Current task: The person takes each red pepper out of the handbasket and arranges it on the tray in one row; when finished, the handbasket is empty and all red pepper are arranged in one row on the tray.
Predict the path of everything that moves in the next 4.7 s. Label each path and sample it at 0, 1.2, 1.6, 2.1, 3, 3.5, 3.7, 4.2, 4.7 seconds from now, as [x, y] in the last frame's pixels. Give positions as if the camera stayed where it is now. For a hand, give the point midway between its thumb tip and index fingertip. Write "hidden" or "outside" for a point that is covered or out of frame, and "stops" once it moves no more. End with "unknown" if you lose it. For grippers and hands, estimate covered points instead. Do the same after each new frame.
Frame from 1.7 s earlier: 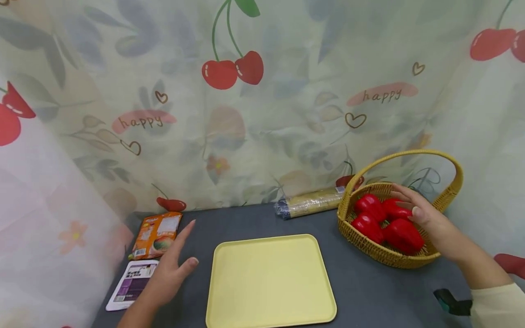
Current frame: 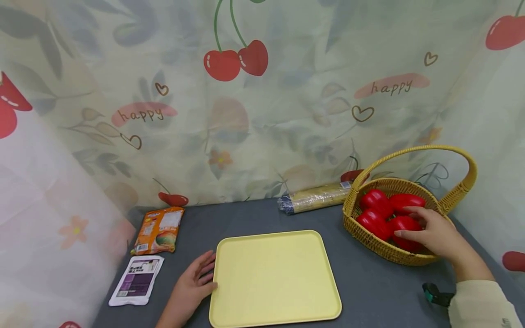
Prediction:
red bell pepper: [405, 231] [403, 212] [384, 213] [346, 220] [288, 245] [267, 250] [260, 249] [241, 248] [229, 242]
right hand: [393, 219] [402, 210] [384, 208] [348, 218] [289, 241] [268, 247] [262, 246] [244, 244] [233, 238]

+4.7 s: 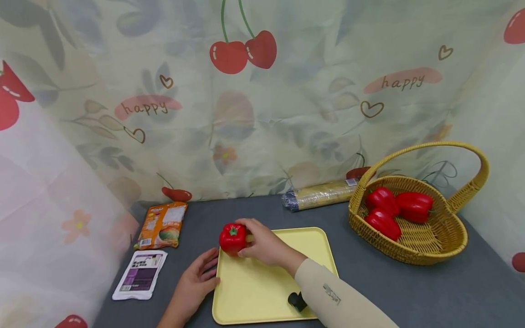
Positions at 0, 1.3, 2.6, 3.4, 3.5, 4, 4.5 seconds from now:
right hand: [237, 234] [233, 228] [307, 217] [377, 195] [384, 193] [410, 191] [388, 199]

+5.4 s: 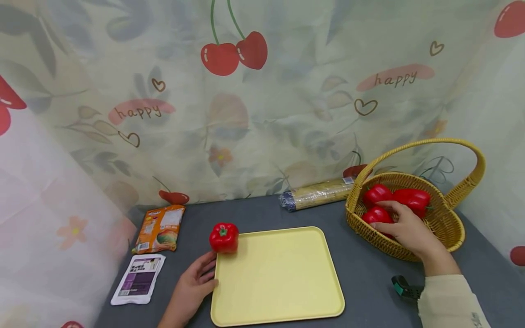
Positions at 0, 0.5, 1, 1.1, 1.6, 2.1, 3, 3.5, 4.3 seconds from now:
red bell pepper: [378, 220] [378, 215] [390, 209] [392, 206] [389, 206] [387, 209] [362, 205] [334, 213] [286, 232]
right hand: [369, 211] [377, 202] [392, 198] [395, 198] [393, 198] [391, 198] [366, 198] [337, 209] [287, 226]

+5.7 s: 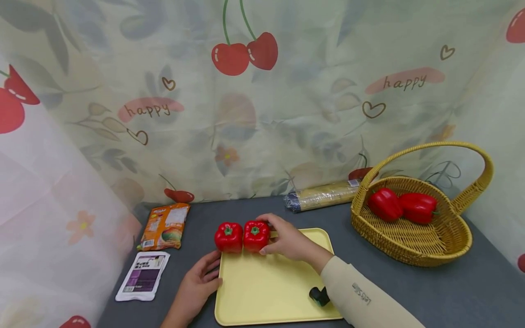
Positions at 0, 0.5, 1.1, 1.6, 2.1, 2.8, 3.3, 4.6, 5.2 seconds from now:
right hand: [258, 232] [257, 231] [259, 230] [273, 217] [305, 207] [369, 189] [396, 176] [390, 181] [374, 194]

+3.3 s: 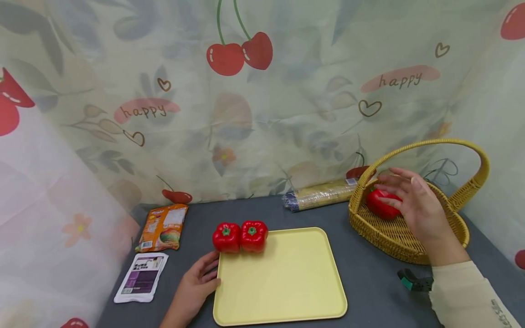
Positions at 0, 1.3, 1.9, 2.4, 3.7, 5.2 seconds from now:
right hand: [393, 174] [387, 180] [372, 193] [367, 200] [369, 195] [380, 190]

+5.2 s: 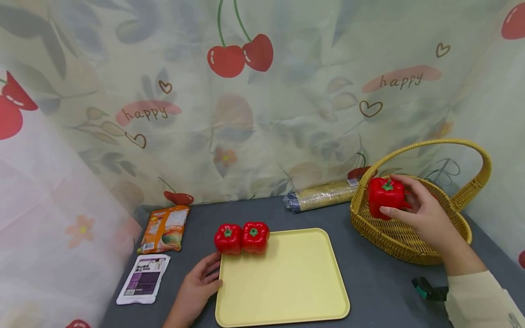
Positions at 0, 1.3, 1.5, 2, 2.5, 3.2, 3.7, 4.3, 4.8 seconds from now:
red bell pepper: [386, 197] [322, 223] [316, 226] [296, 236] [291, 239] [287, 237] [284, 236] stops
right hand: [381, 190] [321, 218] [313, 221] [294, 231] [291, 235] [288, 234] [286, 232] [287, 231] [291, 228]

